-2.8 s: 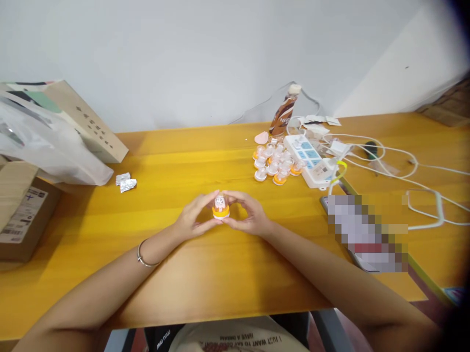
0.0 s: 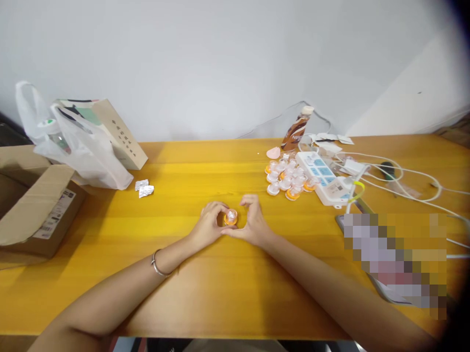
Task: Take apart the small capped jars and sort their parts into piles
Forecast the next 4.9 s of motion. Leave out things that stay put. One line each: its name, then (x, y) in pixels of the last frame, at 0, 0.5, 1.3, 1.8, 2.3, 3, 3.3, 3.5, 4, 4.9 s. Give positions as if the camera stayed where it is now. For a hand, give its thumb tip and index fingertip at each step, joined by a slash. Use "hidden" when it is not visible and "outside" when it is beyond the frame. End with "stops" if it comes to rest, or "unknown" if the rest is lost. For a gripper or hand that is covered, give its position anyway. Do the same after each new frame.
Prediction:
clear plastic cap: (231, 214) (231, 215) (230, 216) (232, 215) (232, 217) (243, 170) (244, 163) stops
round orange lid: (231, 219) (230, 220) (230, 220) (230, 221) (230, 222) (230, 220) (230, 220) (230, 219) (231, 232) (234, 236)
left hand: (233, 226)/(229, 215) (233, 226)/(230, 215) (234, 226)/(229, 215) (233, 227)/(229, 215) (231, 225)/(230, 215) (235, 228)/(231, 214) (235, 227)/(231, 214) (235, 228)/(232, 214) (238, 239)/(230, 229) (238, 248)/(232, 234)
right hand: (225, 230)/(239, 204) (229, 228)/(233, 203) (223, 232)/(238, 202) (227, 228)/(234, 201) (229, 218)/(237, 218) (243, 171)/(246, 169) (244, 166)/(246, 165) (240, 166)/(246, 158) (234, 238)/(235, 232) (237, 243)/(236, 238)

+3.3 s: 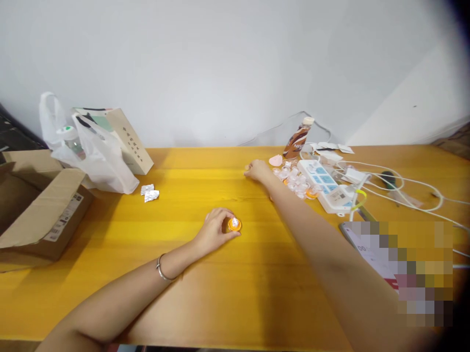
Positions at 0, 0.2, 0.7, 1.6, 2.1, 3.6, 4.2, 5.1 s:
round orange lid: (234, 226) (234, 225) (235, 238) (238, 242) (234, 244) (242, 276) stops
white patterned piece: hidden hidden hidden hidden hidden (235, 206) (234, 209) (237, 218)
white patterned piece: hidden hidden hidden hidden hidden (234, 205) (233, 208) (236, 218)
white patterned piece: hidden hidden hidden hidden hidden (233, 206) (233, 209) (235, 219)
left hand: (239, 233)/(235, 220) (239, 234)/(236, 220) (243, 245)/(234, 235) (243, 254)/(236, 240) (236, 248)/(233, 240) (237, 210)/(239, 201) (235, 213)/(234, 208) (232, 221)/(235, 219)
right hand: (248, 173)/(249, 172) (244, 173)/(249, 165) (239, 244)/(239, 238) (242, 249)/(240, 244) (237, 241)/(234, 241) (239, 209)/(239, 206) (238, 211)/(237, 209) (236, 217)/(230, 218)

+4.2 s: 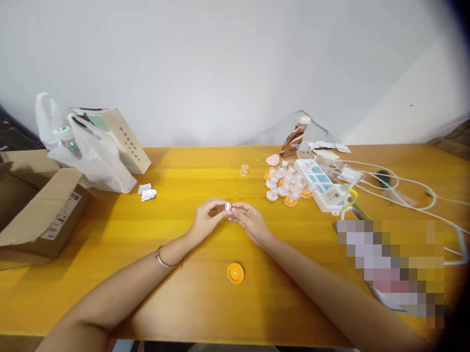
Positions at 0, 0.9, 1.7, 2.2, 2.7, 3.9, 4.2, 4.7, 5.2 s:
white patterned piece: (229, 207) (232, 216) (231, 212) (235, 206) (231, 193) (231, 193) (231, 193) (232, 201) (233, 209)
white patterned piece: (228, 206) (231, 216) (225, 206) (208, 192) (217, 198) (233, 216) (232, 211) (224, 201) (232, 215)
white patterned piece: (228, 207) (230, 217) (224, 208) (207, 193) (216, 199) (232, 217) (230, 212) (223, 202) (230, 216)
left hand: (229, 212)/(229, 207) (227, 220)/(231, 217) (227, 212)/(226, 207) (213, 196)/(212, 193) (220, 203)/(219, 200) (231, 216)/(228, 217) (230, 214)/(228, 214) (224, 206)/(221, 204) (229, 214)/(230, 211)
right hand: (233, 209)/(233, 208) (231, 216)/(225, 216) (233, 217)/(228, 215) (239, 209)/(233, 208) (232, 195)/(229, 194) (232, 213)/(233, 214) (239, 200)/(234, 198) (234, 220)/(222, 209) (235, 214)/(231, 215)

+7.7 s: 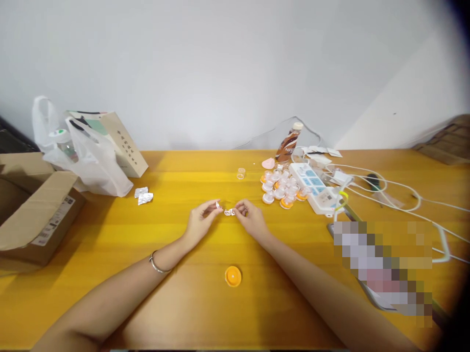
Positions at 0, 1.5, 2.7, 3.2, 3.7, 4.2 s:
round orange lid: (233, 276) (233, 276) (233, 276) (233, 276) (235, 245) (236, 244)
white patterned piece: (233, 211) (254, 209) stops
white patterned piece: (217, 204) (227, 212) stops
cluster of small capped jars: (281, 186) (281, 186) (293, 187) stops
left hand: (221, 210)/(221, 201) (225, 217)/(225, 211) (223, 216)/(225, 212) (222, 216)/(225, 215) (237, 256)/(235, 241) (235, 254)/(238, 243)
right hand: (235, 209)/(236, 209) (253, 205)/(254, 206) (271, 178)/(271, 171) (235, 302)/(232, 268) (235, 254)/(236, 246) (232, 255)/(237, 244)

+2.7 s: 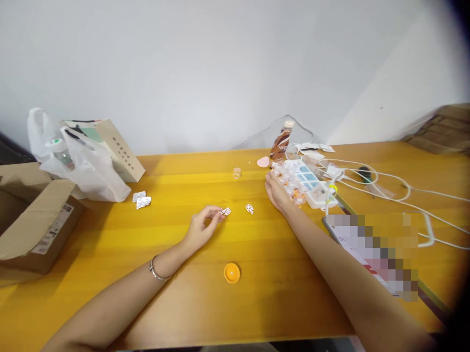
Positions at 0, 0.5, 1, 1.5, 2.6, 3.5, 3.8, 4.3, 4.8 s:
round orange lid: (232, 273) (232, 273) (233, 243) (233, 242) (222, 191) stops
left hand: (220, 215)/(221, 211) (219, 215)/(222, 215) (235, 253)/(232, 239) (232, 251)/(235, 240) (223, 222)/(225, 213) (231, 241)/(230, 240) (230, 241)/(226, 243) (201, 227)/(199, 228) (233, 244)/(234, 243)
right hand: (265, 176)/(265, 169) (235, 298)/(230, 266) (234, 252)/(234, 243) (231, 253)/(235, 242) (235, 250)/(233, 241) (230, 248)/(234, 243) (231, 247)/(235, 243) (232, 247)/(234, 241) (230, 251)/(234, 242)

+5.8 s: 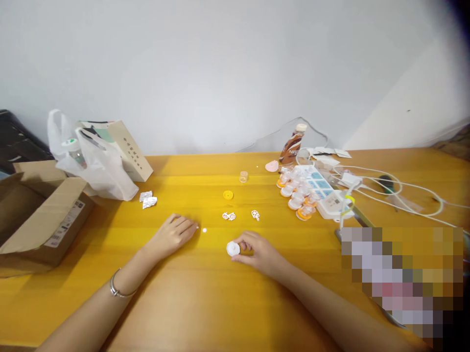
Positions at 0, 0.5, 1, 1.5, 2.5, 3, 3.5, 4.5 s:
white disc with center hole: (233, 247) (233, 246) (235, 247) (236, 247) (234, 247) (233, 246) (234, 248) (197, 197)
left hand: (192, 229)/(198, 226) (203, 237)/(209, 232) (230, 249)/(231, 246) (231, 251)/(230, 250) (184, 222)/(186, 223) (193, 229)/(191, 228) (232, 255)/(235, 246) (198, 200)/(196, 193)
right hand: (233, 257)/(236, 249) (234, 257)/(235, 248) (234, 256)/(236, 249) (233, 255)/(236, 248) (235, 256)/(235, 248) (236, 256)/(235, 247) (236, 256)/(235, 247) (237, 264)/(235, 236)

